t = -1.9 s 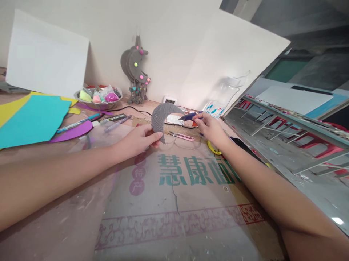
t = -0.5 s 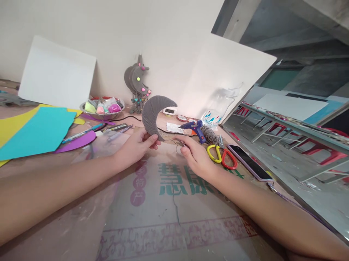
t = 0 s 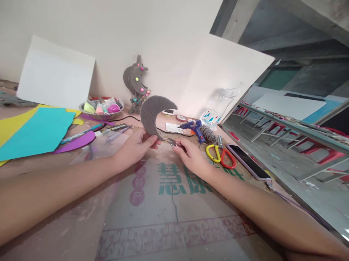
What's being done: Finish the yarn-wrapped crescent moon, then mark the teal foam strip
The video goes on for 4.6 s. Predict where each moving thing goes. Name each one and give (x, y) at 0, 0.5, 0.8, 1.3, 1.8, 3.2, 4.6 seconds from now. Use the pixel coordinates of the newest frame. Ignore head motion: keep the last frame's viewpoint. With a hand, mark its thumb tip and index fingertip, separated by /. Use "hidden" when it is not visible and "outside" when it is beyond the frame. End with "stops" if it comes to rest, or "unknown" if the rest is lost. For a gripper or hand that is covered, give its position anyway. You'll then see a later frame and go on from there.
gray yarn-wrapped crescent moon: (149, 112) (153, 114) (154, 115) (155, 117) (153, 117) (154, 120) (152, 137)
pink utility knife: (174, 144) (174, 145) (174, 145) (174, 146) (175, 145) (186, 134) (181, 140)
left hand: (160, 135)/(160, 137) (163, 138)/(162, 143) (164, 139)/(162, 144) (164, 140)/(163, 143) (163, 138)/(161, 144) (162, 137)/(160, 144) (166, 149)/(166, 151)
right hand: (174, 147)/(173, 145) (172, 148)/(171, 146) (172, 148)/(171, 147) (172, 148)/(171, 146) (173, 147)/(173, 145) (184, 138)/(181, 130) (169, 154)/(166, 150)

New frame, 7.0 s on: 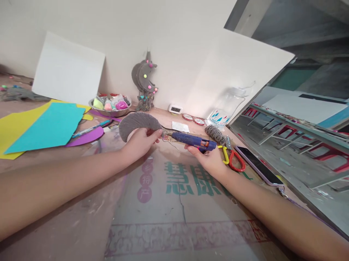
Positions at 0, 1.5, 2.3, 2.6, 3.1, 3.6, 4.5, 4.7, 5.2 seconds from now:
gray yarn-wrapped crescent moon: (139, 120) (137, 120) (137, 119) (139, 120) (140, 122) (142, 122) (148, 125) stops
blue hot glue gun: (194, 141) (190, 144) (192, 139) (202, 124) stops
left hand: (163, 129)/(158, 141) (163, 130)/(159, 142) (163, 129)/(159, 141) (164, 131)/(159, 143) (166, 133)/(159, 145) (167, 136)/(160, 147) (170, 143)/(159, 153) (170, 143)/(161, 153) (170, 142)/(163, 152)
right hand: (187, 146)/(188, 146) (184, 148)/(183, 146) (186, 143)/(186, 145) (196, 129)/(195, 129) (199, 132)/(202, 124) (178, 145)/(176, 135) (173, 149)/(171, 152) (175, 148)/(174, 151) (176, 149)/(175, 152)

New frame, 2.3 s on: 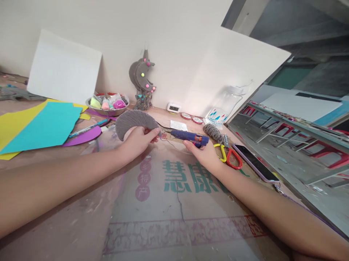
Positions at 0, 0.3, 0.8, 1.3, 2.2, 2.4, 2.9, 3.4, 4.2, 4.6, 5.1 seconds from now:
gray yarn-wrapped crescent moon: (135, 118) (136, 119) (137, 120) (139, 121) (145, 124) stops
blue hot glue gun: (190, 137) (199, 123) stops
left hand: (161, 128)/(157, 140) (161, 129)/(157, 142) (163, 132)/(158, 143) (165, 134)/(158, 146) (168, 141)/(157, 152) (168, 141)/(159, 152) stops
right hand: (184, 141)/(184, 143) (194, 127)/(192, 127) (197, 130)/(200, 123) (176, 144)/(174, 134) (171, 148)/(169, 150) (173, 147)/(172, 149) (174, 147)/(173, 151) (174, 147)/(173, 151) (174, 144)/(171, 149) (172, 149)/(168, 143) (170, 151)/(168, 150)

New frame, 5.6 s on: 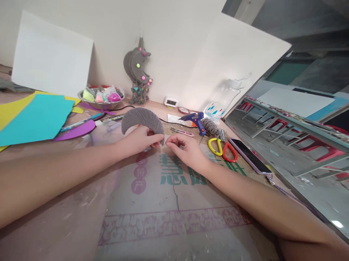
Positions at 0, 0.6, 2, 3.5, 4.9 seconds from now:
gray yarn-wrapped crescent moon: (141, 117) (141, 117) (142, 116) (143, 117) (154, 111)
right hand: (169, 143)/(167, 145) (172, 138)/(166, 138) (169, 141)/(168, 146) (170, 141)/(168, 144) (171, 138)/(169, 138)

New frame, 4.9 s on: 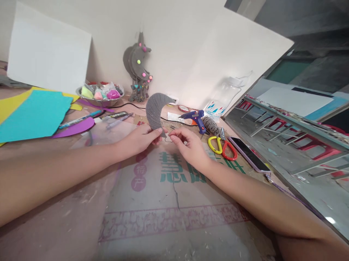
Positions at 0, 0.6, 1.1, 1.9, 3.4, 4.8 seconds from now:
gray yarn-wrapped crescent moon: (154, 108) (158, 112) (160, 110) (156, 106) (145, 103) (143, 102)
blue hot glue gun: (195, 117) (195, 117) (195, 117) (194, 116) (193, 124) (186, 133)
left hand: (164, 130)/(160, 143) (166, 132)/(158, 143) (166, 133)/(159, 144) (163, 128)/(159, 137) (157, 117)/(155, 128) (155, 117)/(153, 128)
right hand: (172, 136)/(169, 136) (172, 135)/(168, 138) (180, 130)/(177, 131) (198, 122)/(203, 117) (184, 130)/(180, 129) (180, 137)/(181, 142)

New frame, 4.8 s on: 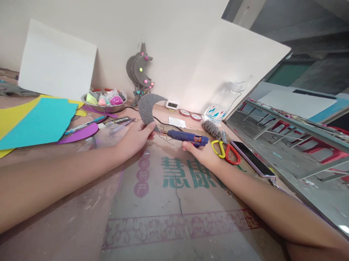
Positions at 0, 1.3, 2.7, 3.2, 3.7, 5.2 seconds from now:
blue hot glue gun: (188, 138) (187, 138) (187, 138) (187, 138) (187, 138) (193, 118)
right hand: (182, 141)/(183, 147) (180, 142)/(177, 134) (181, 142)/(178, 133) (181, 143)/(178, 132) (181, 142)/(178, 133) (191, 121)/(193, 119)

